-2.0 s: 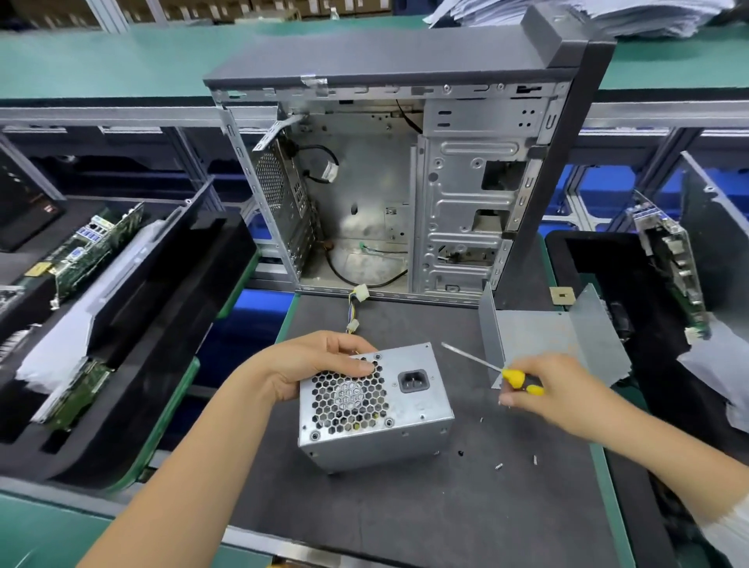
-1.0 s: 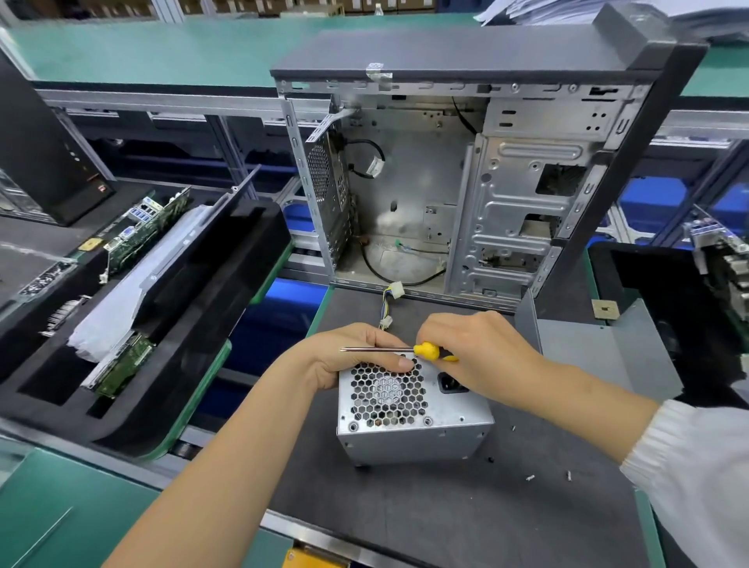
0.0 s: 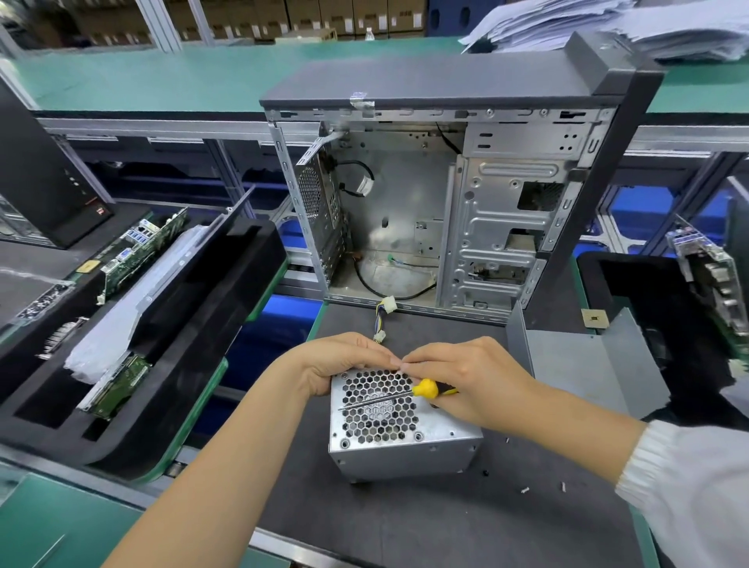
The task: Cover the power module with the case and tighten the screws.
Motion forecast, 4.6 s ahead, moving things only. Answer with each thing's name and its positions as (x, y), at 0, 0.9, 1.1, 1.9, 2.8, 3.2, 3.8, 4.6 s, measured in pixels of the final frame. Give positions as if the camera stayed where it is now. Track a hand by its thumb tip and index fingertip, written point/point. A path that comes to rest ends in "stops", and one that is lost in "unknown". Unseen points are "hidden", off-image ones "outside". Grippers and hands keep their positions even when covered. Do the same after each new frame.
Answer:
yellow and black screwdriver: (419, 390) (417, 390) (420, 391) (443, 312) (452, 330) (447, 330) (441, 324) (420, 344)
right hand: (426, 395)/(404, 379) (434, 383)/(420, 378) (433, 389)/(408, 378) (436, 322)/(450, 315) (439, 335)/(447, 323) (434, 342)/(442, 330) (426, 335)/(431, 315) (419, 320)/(410, 310)

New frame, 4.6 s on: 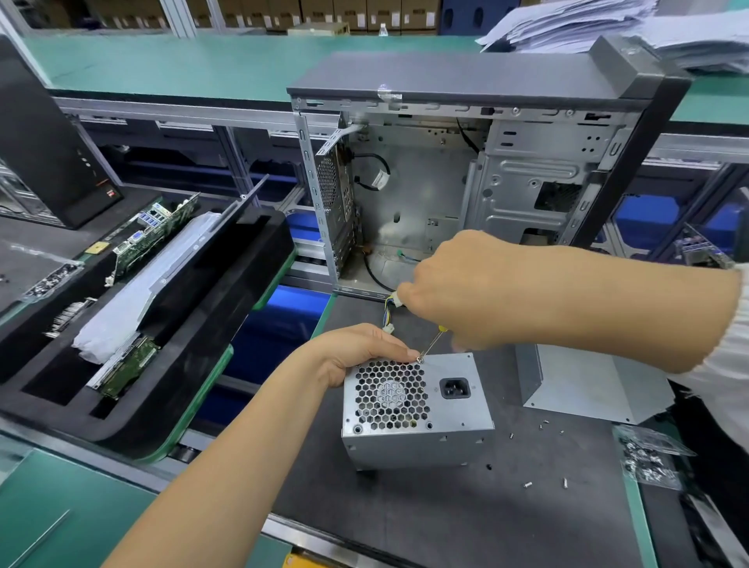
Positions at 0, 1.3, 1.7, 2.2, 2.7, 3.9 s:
right hand: (437, 312)/(429, 301) (430, 295)/(433, 295) (446, 288)/(442, 298) (479, 286)/(474, 308) (449, 292)/(450, 303) (426, 284)/(430, 285)

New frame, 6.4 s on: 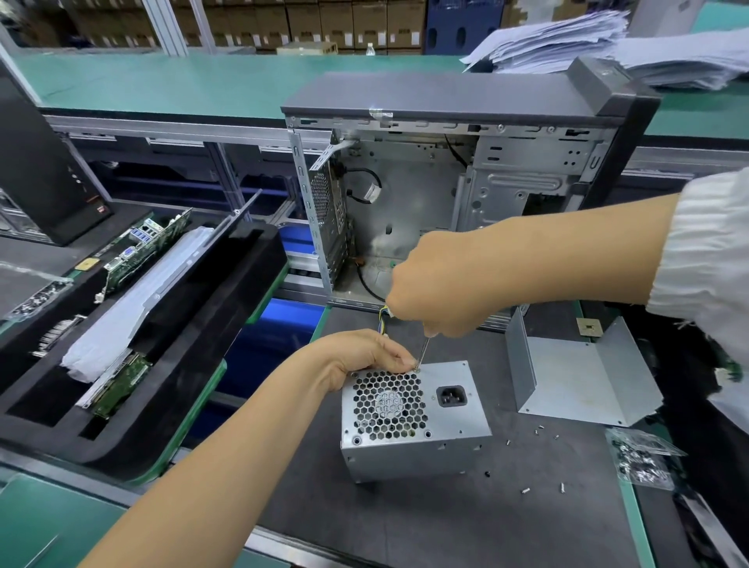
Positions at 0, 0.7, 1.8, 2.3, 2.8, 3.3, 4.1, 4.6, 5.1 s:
yellow and black screwdriver: (425, 349) (427, 355) (516, 462) (546, 418) (441, 384) (441, 411) (444, 423) (434, 393) (456, 362)
left hand: (408, 372)/(414, 372) (408, 371)/(416, 371) (356, 397)/(363, 396) (352, 409)/(346, 450) (349, 414)/(356, 450) (359, 403)/(350, 425) (399, 372)/(382, 377) (400, 373)/(384, 380) (402, 375)/(384, 382)
right hand: (417, 312)/(424, 308) (427, 321)/(443, 309) (512, 485)/(528, 480) (538, 436)/(550, 460) (424, 406)/(428, 420) (427, 420)/(439, 437) (432, 425)/(446, 450) (420, 424)/(425, 428) (439, 389)/(454, 406)

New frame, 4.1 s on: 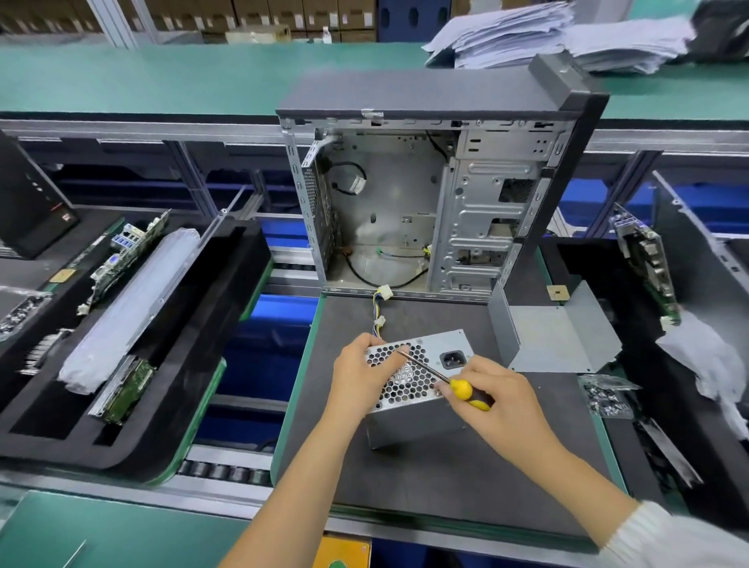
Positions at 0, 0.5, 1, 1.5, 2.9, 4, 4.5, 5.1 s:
yellow and black screwdriver: (452, 383) (440, 359) (457, 330) (497, 334) (480, 362) (455, 366) (452, 363) (447, 372)
left hand: (405, 346)/(389, 352) (406, 347)/(392, 355) (408, 348)/(392, 357) (446, 394)/(441, 389) stops
right hand: (441, 386)/(456, 404) (431, 386)/(436, 389) (445, 354)/(459, 367) (503, 348)/(502, 332) (506, 333)/(510, 337) (462, 317)/(459, 327) (469, 320)/(466, 326) (455, 325)/(451, 338)

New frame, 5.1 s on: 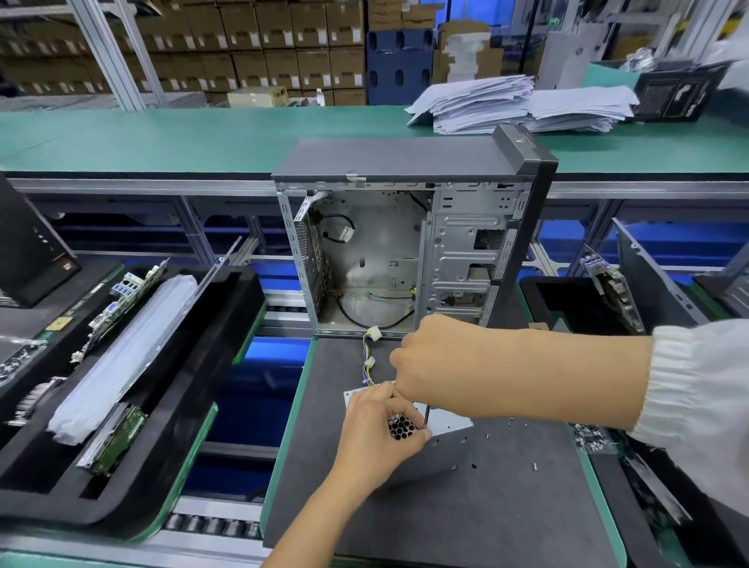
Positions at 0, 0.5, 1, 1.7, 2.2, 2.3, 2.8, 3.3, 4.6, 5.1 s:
yellow and black screwdriver: (427, 412) (432, 403) (435, 407) (439, 405) (425, 403) (423, 405) (507, 406) (529, 439) (353, 417) (355, 418)
left hand: (431, 431)/(428, 433) (427, 441)/(425, 430) (429, 440)/(426, 428) (436, 424)/(428, 426) (435, 425)/(422, 428) (434, 424)/(420, 429) (431, 424)/(431, 398) (374, 393)/(380, 381) (358, 429)/(369, 449) (356, 431)/(369, 448)
right hand: (434, 367)/(429, 380) (447, 381)/(424, 369) (446, 378)/(437, 372) (440, 399)/(430, 371) (456, 387)/(435, 378) (433, 376)/(424, 373) (528, 425)/(532, 425) (529, 461)/(543, 460) (348, 451)/(367, 442) (348, 449)/(365, 439)

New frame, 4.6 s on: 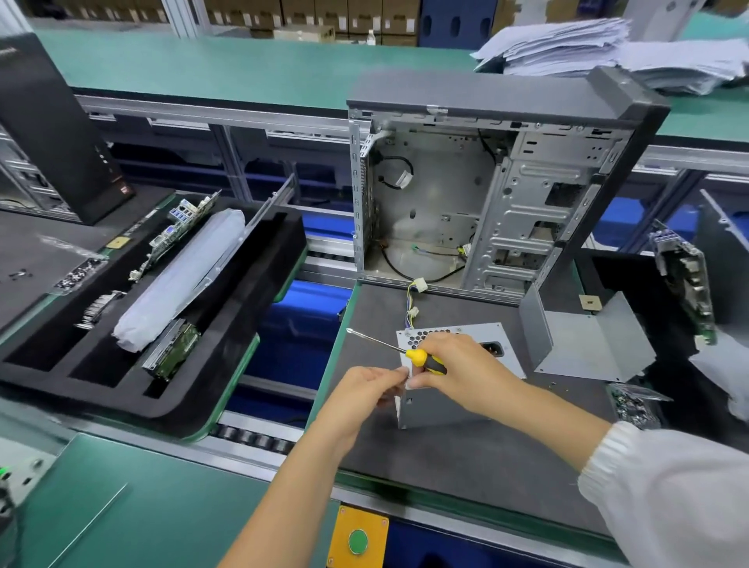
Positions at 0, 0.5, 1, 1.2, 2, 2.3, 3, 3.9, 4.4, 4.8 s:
yellow and black screwdriver: (407, 353) (410, 354) (409, 351) (412, 349) (416, 354) (416, 355) (475, 342) (442, 354) (438, 346) (441, 346)
left hand: (410, 365)/(418, 386) (408, 366)/(420, 383) (409, 366)/(421, 383) (410, 374)/(420, 387) (419, 379)/(418, 387) stops
right hand: (401, 382)/(420, 377) (401, 380)/(417, 375) (400, 383)/(414, 376) (402, 386)/(423, 372) (403, 389)/(451, 358) (406, 391)/(449, 359) (473, 354)/(475, 333) (441, 347)/(462, 321) (454, 312)/(458, 309) (458, 342)/(447, 319)

